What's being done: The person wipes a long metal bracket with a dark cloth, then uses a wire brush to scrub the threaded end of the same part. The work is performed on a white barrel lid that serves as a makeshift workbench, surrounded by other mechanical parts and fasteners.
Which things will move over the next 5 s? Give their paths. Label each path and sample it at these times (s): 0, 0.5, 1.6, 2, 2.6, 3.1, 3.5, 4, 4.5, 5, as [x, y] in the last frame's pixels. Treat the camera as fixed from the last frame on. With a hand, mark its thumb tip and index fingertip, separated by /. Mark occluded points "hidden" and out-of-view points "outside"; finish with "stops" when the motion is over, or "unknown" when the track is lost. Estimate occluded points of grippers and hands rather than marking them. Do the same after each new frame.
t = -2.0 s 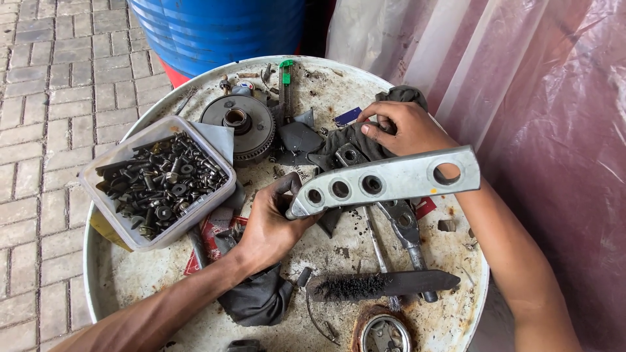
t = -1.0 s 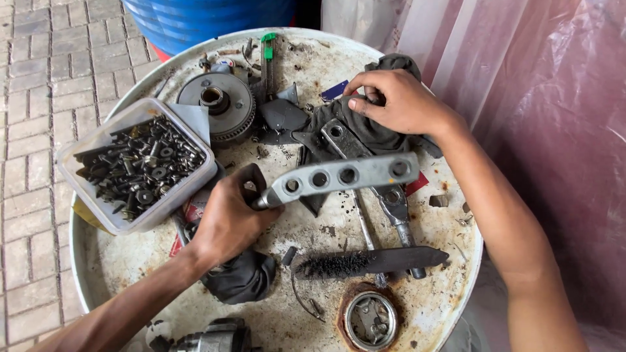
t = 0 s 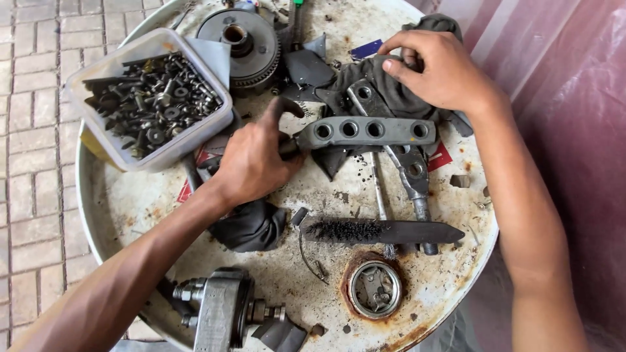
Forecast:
long metal bracket with four holes: [357, 131] [360, 128] [358, 134] [360, 129] [370, 162] [367, 171] [369, 171] [369, 173] [365, 169] [364, 168]
small dark piece of abrasive cloth: [280, 334] [280, 334] [365, 261] [340, 22] [364, 68] [332, 111] [327, 115] [329, 118] [330, 113] [324, 121]
left hand: [297, 157]/[282, 100] [297, 162]/[305, 105] [301, 164]/[303, 84] [309, 148]/[276, 149] [326, 163]/[306, 137] [325, 157]/[320, 122] [301, 163]/[308, 114] [281, 134]/[295, 117] [291, 124]/[301, 126] [293, 127]/[294, 133]
right hand: [387, 67]/[381, 53] [470, 33]/[456, 42] [406, 253]/[436, 263] outside [365, 40]/[351, 30] [322, 118]/[308, 106] [318, 129]/[304, 118] [313, 134]/[315, 125] [313, 132]/[312, 125] [309, 143]/[309, 129]

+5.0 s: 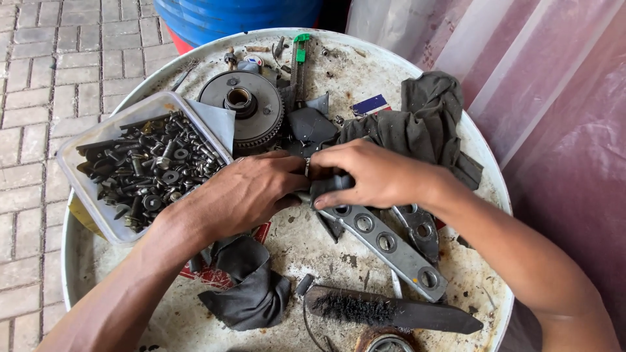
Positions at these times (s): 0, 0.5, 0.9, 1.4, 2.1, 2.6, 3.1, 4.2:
long metal bracket with four holes: [376, 233] [376, 239] [381, 244] [380, 244] [379, 247] [377, 250] [381, 250] [388, 245]
small dark piece of abrasive cloth: [333, 184] [337, 188] [331, 203] [340, 192] [332, 201] [338, 196] [348, 186] [345, 187]
wire brush: [392, 311] [395, 313] [397, 309] [397, 310] [392, 305] [389, 301] [387, 303] [379, 300]
left hand: [301, 191]/[301, 194] [300, 204]/[302, 193] [306, 206]/[301, 195] [313, 211]/[305, 200] [319, 208]/[308, 202] [310, 206]/[306, 203] [317, 207]/[318, 201] [324, 201]/[326, 192]
right hand: [317, 208]/[316, 190] [315, 213]/[308, 191] [313, 231]/[309, 200] [317, 222]/[310, 197] [307, 223]/[306, 196] [313, 218]/[304, 191] [331, 202]/[311, 175] [334, 213]/[332, 195]

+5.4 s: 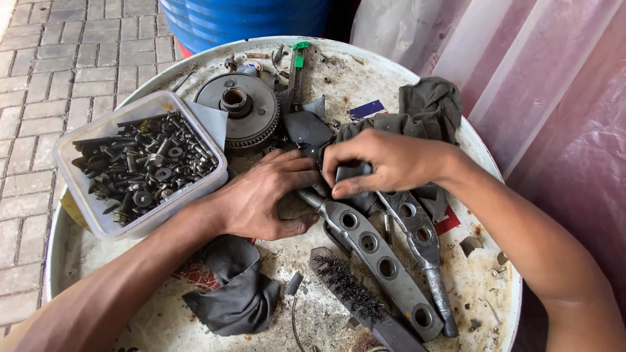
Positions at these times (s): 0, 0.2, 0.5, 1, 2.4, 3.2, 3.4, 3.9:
small dark piece of abrasive cloth: [352, 177] [342, 191] [346, 186] [345, 184] [339, 185] [332, 198] [347, 187] [365, 170]
right hand: [332, 199]/[329, 191] [325, 214]/[322, 203] [339, 198]/[321, 184] [329, 213]/[327, 196] [328, 216]/[341, 181] [319, 219]/[331, 191] [330, 211]/[339, 190] [343, 163]/[346, 160]

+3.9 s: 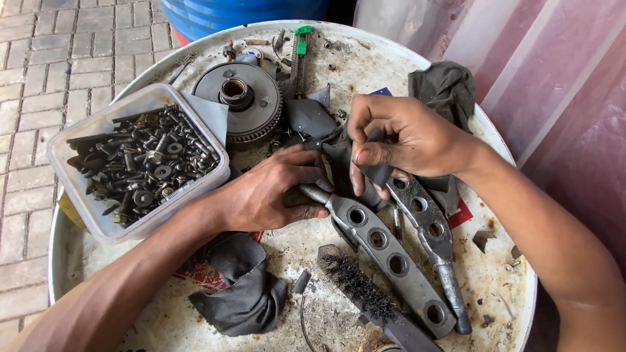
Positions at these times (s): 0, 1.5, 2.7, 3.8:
small dark piece of abrasive cloth: [376, 164] [354, 175] [344, 192] [356, 170]
right hand: [352, 158]/[354, 153] [339, 202]/[340, 186] [336, 213]/[326, 193] [340, 183]/[334, 182]

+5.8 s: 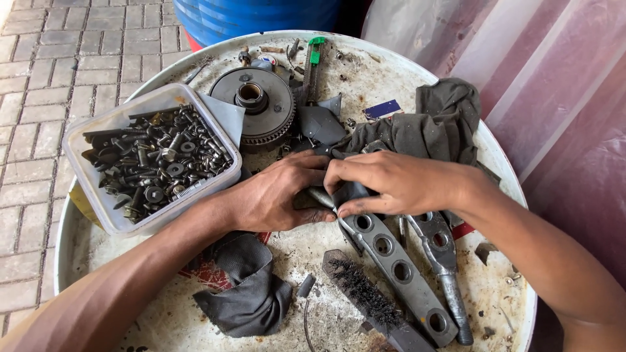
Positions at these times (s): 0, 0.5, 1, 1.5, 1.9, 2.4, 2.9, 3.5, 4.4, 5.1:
right hand: [346, 214]/[315, 175] [349, 200]/[325, 186] [346, 205]/[332, 181] [347, 202]/[335, 200] [346, 210]/[332, 206] [346, 206]/[331, 197] stops

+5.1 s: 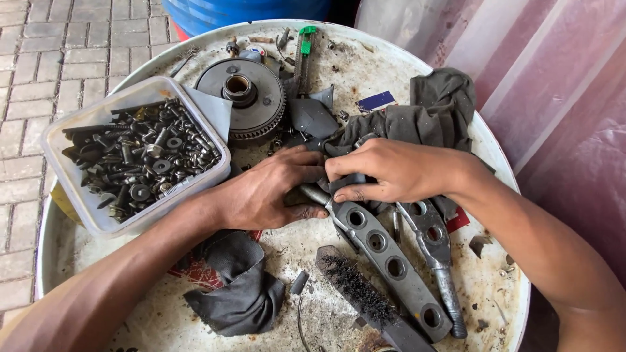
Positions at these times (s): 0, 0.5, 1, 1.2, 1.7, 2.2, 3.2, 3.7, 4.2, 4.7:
right hand: [337, 204]/[323, 195] [333, 208]/[316, 193] [333, 207]/[312, 190] [332, 208]/[314, 192] [335, 210]/[319, 200] [337, 207]/[321, 198] [328, 211]/[329, 206] [334, 203]/[330, 201] [331, 207]/[334, 201] [337, 199]/[324, 194]

